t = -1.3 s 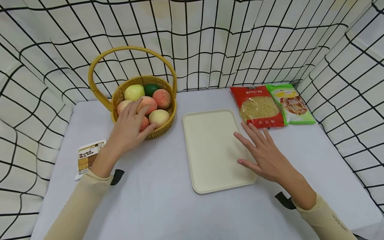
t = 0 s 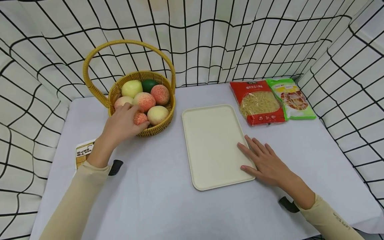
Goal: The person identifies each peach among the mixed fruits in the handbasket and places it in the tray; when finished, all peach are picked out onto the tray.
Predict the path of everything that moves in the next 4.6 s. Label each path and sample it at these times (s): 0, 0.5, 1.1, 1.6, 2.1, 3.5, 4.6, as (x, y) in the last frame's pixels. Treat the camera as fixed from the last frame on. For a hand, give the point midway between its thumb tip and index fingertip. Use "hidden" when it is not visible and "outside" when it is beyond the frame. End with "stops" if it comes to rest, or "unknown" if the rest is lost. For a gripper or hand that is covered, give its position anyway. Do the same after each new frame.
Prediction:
red speckled peach: (139, 120) (140, 120) (139, 118) (137, 112) (139, 109) (168, 113) (188, 125)
left hand: (139, 117) (139, 119) (136, 115) (135, 108) (138, 108) (168, 111) (188, 124)

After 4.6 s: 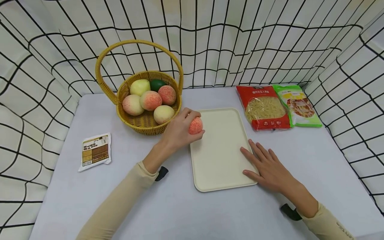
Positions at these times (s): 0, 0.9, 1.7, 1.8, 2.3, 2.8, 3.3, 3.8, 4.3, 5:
red speckled peach: (194, 125) (202, 132) (203, 135) (203, 135) (201, 135) stops
left hand: (194, 124) (201, 132) (203, 135) (204, 135) (203, 134) (203, 133) (198, 126) (185, 117) (163, 103) (147, 99)

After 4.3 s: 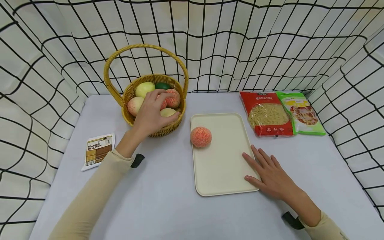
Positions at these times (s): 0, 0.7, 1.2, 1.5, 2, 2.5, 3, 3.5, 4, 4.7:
left hand: (168, 106) (152, 101) (153, 104) (154, 104) (154, 104) (155, 104) (154, 105) (153, 104) (152, 102) (155, 99)

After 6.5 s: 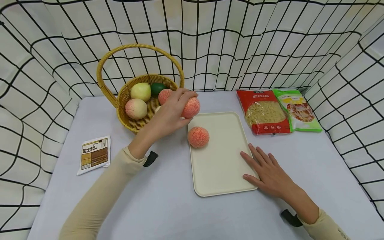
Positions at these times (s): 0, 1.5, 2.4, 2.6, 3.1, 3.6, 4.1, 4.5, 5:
pink and yellow peach: (190, 107) (224, 117) (226, 121) (226, 121) (224, 122) (221, 123) stops
left hand: (186, 107) (221, 117) (223, 121) (223, 121) (222, 121) (223, 123) (223, 123) (221, 118) (206, 109)

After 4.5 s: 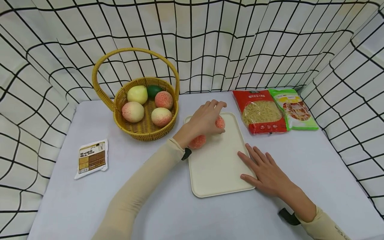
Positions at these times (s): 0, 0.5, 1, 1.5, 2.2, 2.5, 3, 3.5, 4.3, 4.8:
left hand: (218, 118) (202, 109) (172, 100) (150, 100) (133, 107) (133, 108) (134, 112) (136, 113) (138, 114) (137, 111)

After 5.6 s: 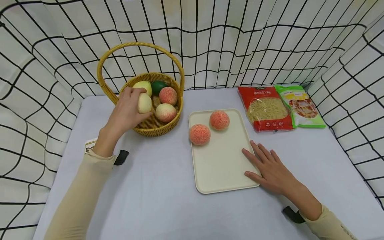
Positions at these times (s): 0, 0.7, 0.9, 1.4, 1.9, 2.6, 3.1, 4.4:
pale peach with pink blush: (142, 103) (155, 103) (163, 107) (177, 117) (196, 136) (209, 157) (207, 161) (206, 162)
left hand: (141, 104) (156, 104) (164, 106) (178, 118) (195, 136) (208, 158) (205, 161) (209, 162)

